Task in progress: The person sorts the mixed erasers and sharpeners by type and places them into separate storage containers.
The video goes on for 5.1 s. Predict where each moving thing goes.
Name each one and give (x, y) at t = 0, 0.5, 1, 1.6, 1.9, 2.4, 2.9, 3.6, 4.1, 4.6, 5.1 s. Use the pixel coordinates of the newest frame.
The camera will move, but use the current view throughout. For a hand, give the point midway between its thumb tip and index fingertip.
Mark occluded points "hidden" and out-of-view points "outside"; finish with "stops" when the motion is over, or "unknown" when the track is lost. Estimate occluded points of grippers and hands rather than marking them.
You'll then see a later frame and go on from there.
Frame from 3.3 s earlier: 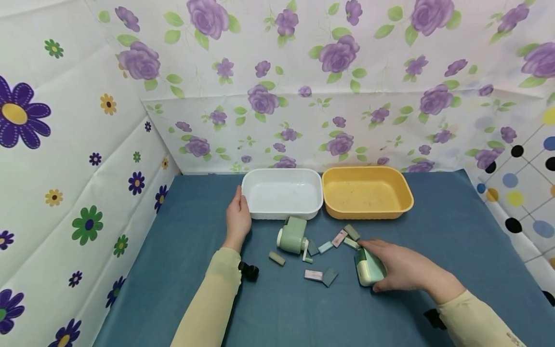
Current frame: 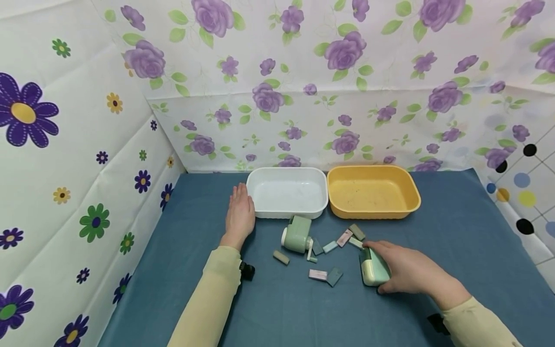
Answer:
mint green and cream pencil sharpener: (378, 266) (377, 266) (368, 254) (352, 234) (344, 229) (333, 221) (323, 212) (306, 199) (293, 191) (279, 191) (268, 194)
right hand: (364, 264) (364, 264) (355, 251) (340, 233) (331, 228) (321, 220) (311, 213) (296, 198) (283, 188) (270, 190) (262, 191)

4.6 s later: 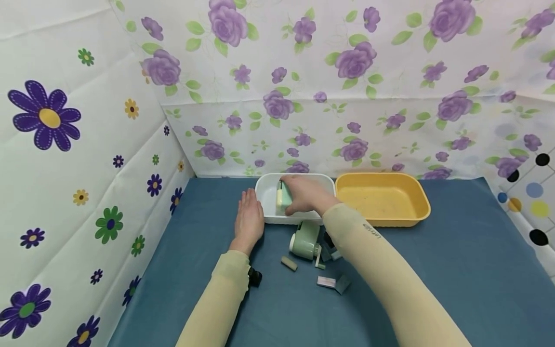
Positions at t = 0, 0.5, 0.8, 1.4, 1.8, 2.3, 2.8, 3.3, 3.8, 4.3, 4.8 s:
mint green and cream pencil sharpener: (287, 197) (276, 199) (272, 199) stops
right hand: (279, 195) (270, 196) (267, 196) (264, 197) stops

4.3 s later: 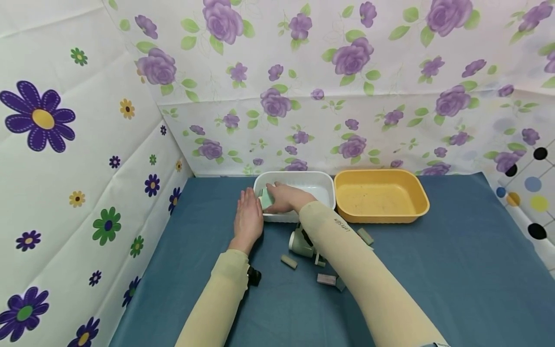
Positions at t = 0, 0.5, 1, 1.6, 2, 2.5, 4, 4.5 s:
right hand: (263, 196) (267, 194) (272, 192) (277, 193) (281, 197) (285, 204) (303, 241) (298, 237)

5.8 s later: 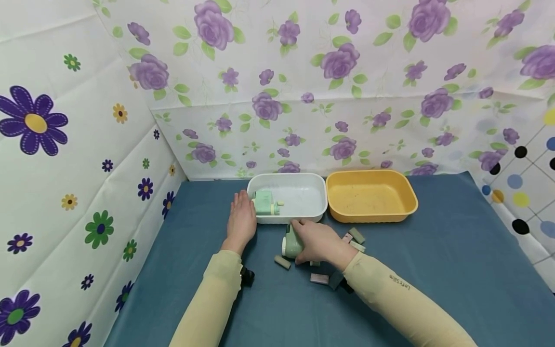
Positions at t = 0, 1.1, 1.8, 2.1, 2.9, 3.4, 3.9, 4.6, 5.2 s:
olive green pencil sharpener: (295, 241) (294, 242) (295, 242) (294, 242) (294, 242) (294, 242) (293, 240) (293, 235) (293, 224)
right hand: (289, 238) (289, 239) (288, 239) (288, 238) (288, 239) (288, 239) (286, 236) (285, 233) (285, 222)

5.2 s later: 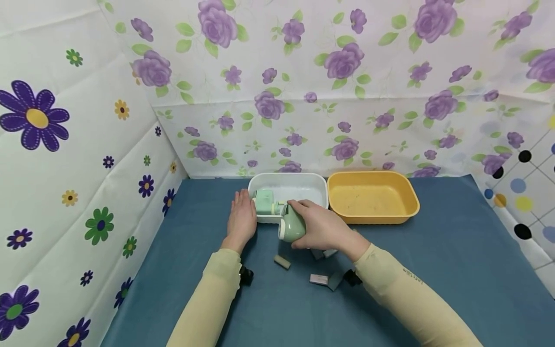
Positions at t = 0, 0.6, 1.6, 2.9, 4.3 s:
olive green pencil sharpener: (294, 224) (300, 193) (296, 195) (296, 201) (293, 203)
right hand: (286, 222) (293, 192) (289, 192) (290, 197) (284, 198)

